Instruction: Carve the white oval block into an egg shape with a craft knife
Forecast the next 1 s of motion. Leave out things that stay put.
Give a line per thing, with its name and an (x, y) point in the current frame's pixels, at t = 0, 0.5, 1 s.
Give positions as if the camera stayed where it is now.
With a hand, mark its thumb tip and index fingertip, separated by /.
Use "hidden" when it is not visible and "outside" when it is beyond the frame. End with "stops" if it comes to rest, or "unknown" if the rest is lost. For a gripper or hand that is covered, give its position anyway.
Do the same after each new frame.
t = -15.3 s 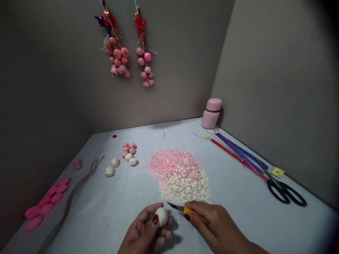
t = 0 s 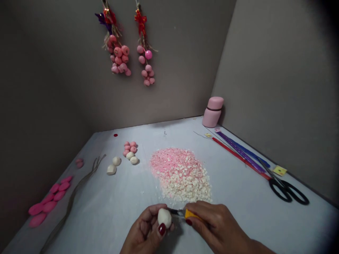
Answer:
yellow-handled craft knife: (189, 214) (187, 225) (190, 209)
right hand: (188, 215)/(190, 226) (186, 227)/(186, 234) (188, 211)/(192, 225)

